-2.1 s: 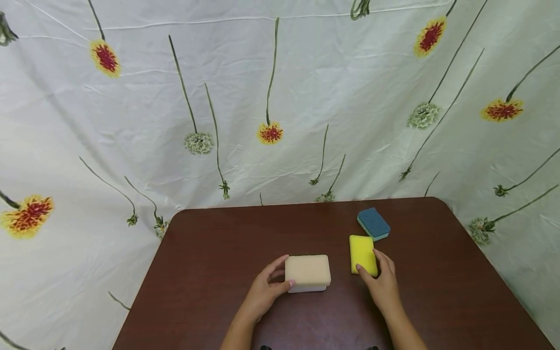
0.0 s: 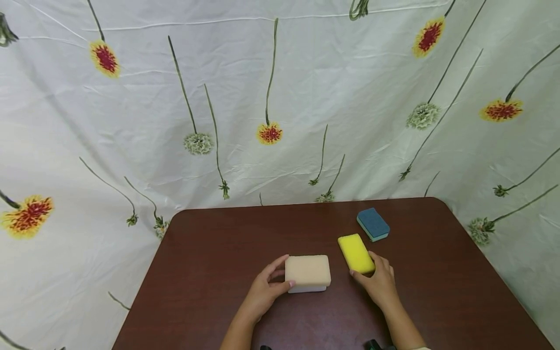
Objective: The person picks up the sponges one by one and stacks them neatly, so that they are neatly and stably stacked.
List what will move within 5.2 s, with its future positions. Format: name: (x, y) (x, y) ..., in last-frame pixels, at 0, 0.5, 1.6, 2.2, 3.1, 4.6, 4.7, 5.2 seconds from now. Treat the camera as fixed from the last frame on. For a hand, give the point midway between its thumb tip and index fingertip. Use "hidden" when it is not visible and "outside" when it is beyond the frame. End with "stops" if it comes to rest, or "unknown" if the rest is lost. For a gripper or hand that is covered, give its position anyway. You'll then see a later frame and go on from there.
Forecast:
yellow sponge: (356, 254) (358, 254) (346, 244) (336, 244) (314, 260) (309, 263) stops
right hand: (349, 261) (353, 258) (350, 249) (343, 249) (322, 257) (315, 258) stops

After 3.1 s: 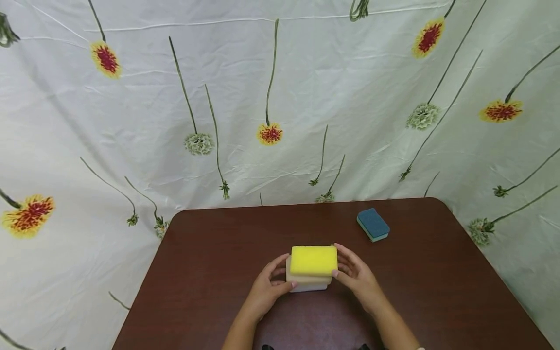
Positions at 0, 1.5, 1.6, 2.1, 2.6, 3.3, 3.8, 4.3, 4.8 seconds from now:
right hand: (322, 257) (315, 258) (314, 258) (314, 259) (314, 259) (324, 249) (338, 241) (357, 232) (369, 230)

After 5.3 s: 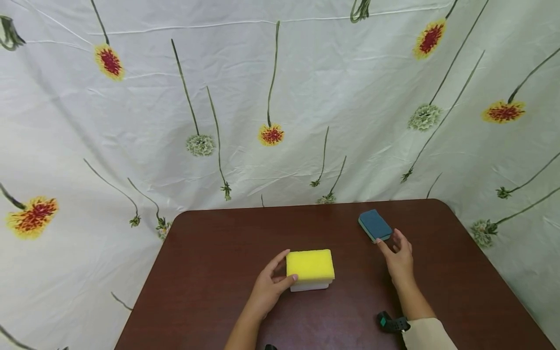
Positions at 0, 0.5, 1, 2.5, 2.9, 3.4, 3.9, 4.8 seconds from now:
blue scouring sponge: (375, 226) (375, 225) (375, 226) (376, 227) (371, 224) (358, 223) (345, 229) (318, 247)
right hand: (375, 233) (374, 233) (372, 232) (373, 233) (370, 229) (360, 228) (348, 234) (323, 248)

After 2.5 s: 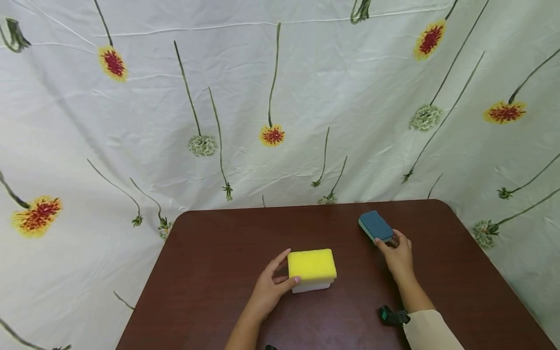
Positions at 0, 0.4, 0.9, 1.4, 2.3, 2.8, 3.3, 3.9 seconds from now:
blue scouring sponge: (376, 227) (371, 224) (359, 223) (346, 229) (318, 247) (314, 254) stops
right hand: (374, 233) (371, 229) (361, 229) (349, 234) (324, 247) (318, 251) stops

